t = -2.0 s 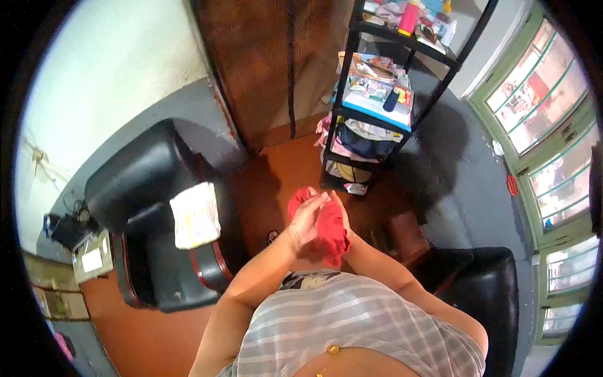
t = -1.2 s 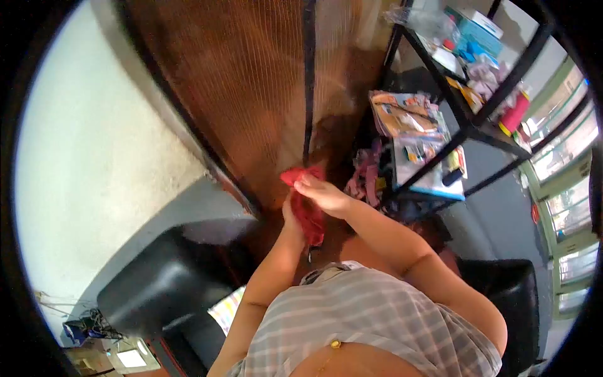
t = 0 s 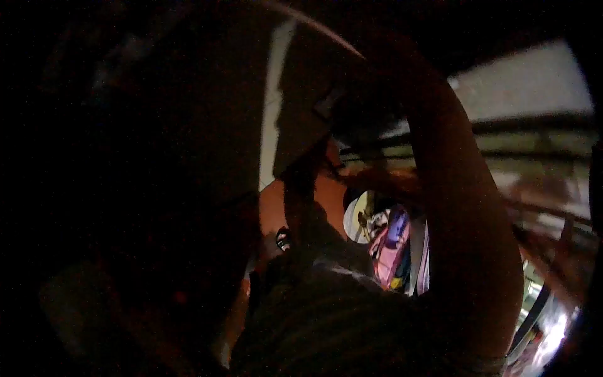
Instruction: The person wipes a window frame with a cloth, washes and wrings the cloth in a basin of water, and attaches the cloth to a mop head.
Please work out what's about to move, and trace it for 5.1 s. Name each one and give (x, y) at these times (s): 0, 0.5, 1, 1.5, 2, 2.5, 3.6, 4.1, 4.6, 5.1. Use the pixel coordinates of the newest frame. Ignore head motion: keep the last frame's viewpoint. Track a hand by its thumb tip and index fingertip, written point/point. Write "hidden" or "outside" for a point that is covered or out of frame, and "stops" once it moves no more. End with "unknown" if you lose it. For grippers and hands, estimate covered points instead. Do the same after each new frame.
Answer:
red cloth: hidden hidden (218, 317) (324, 369) (324, 342) (343, 344) (307, 339) (294, 342) (290, 336) (295, 369)
flat mop with metal handle: hidden (377, 190) (346, 262) (350, 322) (363, 367) (376, 364) (338, 356) (329, 340) (333, 337) (352, 333)
white mop pad: hidden hidden (295, 225) (321, 292) (327, 364) (334, 368) (289, 360) (277, 328) (284, 332) (316, 342)
brown mesh door curtain: hidden hidden (212, 298) (242, 324) (282, 326) stops
left hand: (113, 231)/(118, 218) (139, 257)/(142, 249) (201, 342)/(193, 305) (330, 370)/(327, 360) (324, 334)/(321, 329) (340, 341)/(337, 332) (292, 334)/(296, 331) (283, 340)/(284, 336) (278, 333)/(282, 330) (286, 367)/(292, 364)
right hand: (380, 31)/(380, 24) (378, 51)/(379, 42) (327, 266)/(326, 255) (354, 334)/(355, 326) outside outside outside (363, 356)/(362, 350) (373, 358)/(370, 350) (381, 345)/(380, 339)

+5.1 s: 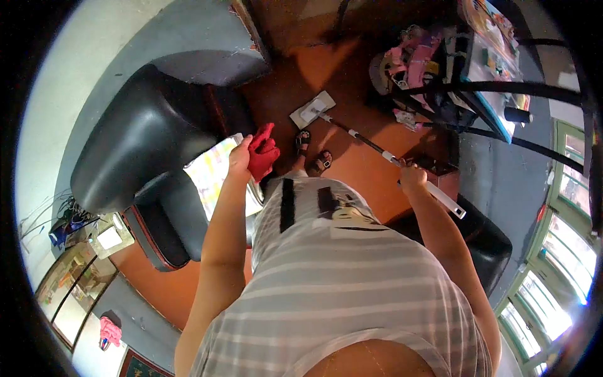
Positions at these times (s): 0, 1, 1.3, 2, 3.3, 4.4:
red cloth: (262, 153) (271, 145) (272, 134) (389, 129) (357, 99) (491, 149)
flat mop with metal handle: (367, 142) (416, 153) (411, 175) (410, 175) (380, 252) (407, 253)
left hand: (250, 135)/(263, 139) (254, 126)/(265, 125) (259, 112)/(270, 111) (389, 95)/(395, 109) (381, 93)/(379, 84) (490, 141)/(490, 148)
right hand: (407, 177)/(405, 168) (451, 235)/(453, 222) (436, 251)/(439, 237) (421, 310)/(423, 312) outside outside/(417, 376)

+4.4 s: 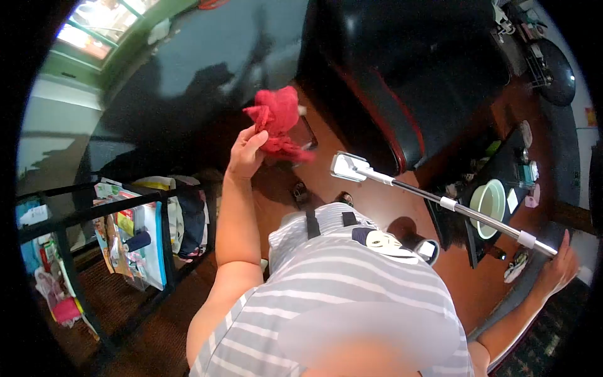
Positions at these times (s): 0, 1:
red cloth: (276, 121) (198, 147)
flat mop with metal handle: (433, 197) (445, 150)
left hand: (264, 133)/(275, 119) (177, 121)/(199, 104)
right hand: (561, 252)/(569, 231) (563, 249)/(564, 246)

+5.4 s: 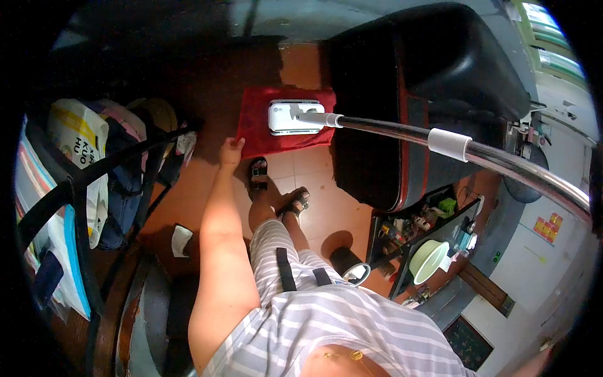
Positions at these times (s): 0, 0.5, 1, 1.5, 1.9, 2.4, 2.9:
red cloth: (283, 121) (283, 120) (301, 116) (457, 147) hidden hidden hidden
flat mop with metal handle: (424, 137) (438, 151) (456, 190) (378, 222) (431, 206) (442, 228) (493, 211)
left hand: (243, 139)/(235, 141) (245, 134)/(239, 138) (300, 110)/(299, 103) (466, 175)/(479, 160) unknown

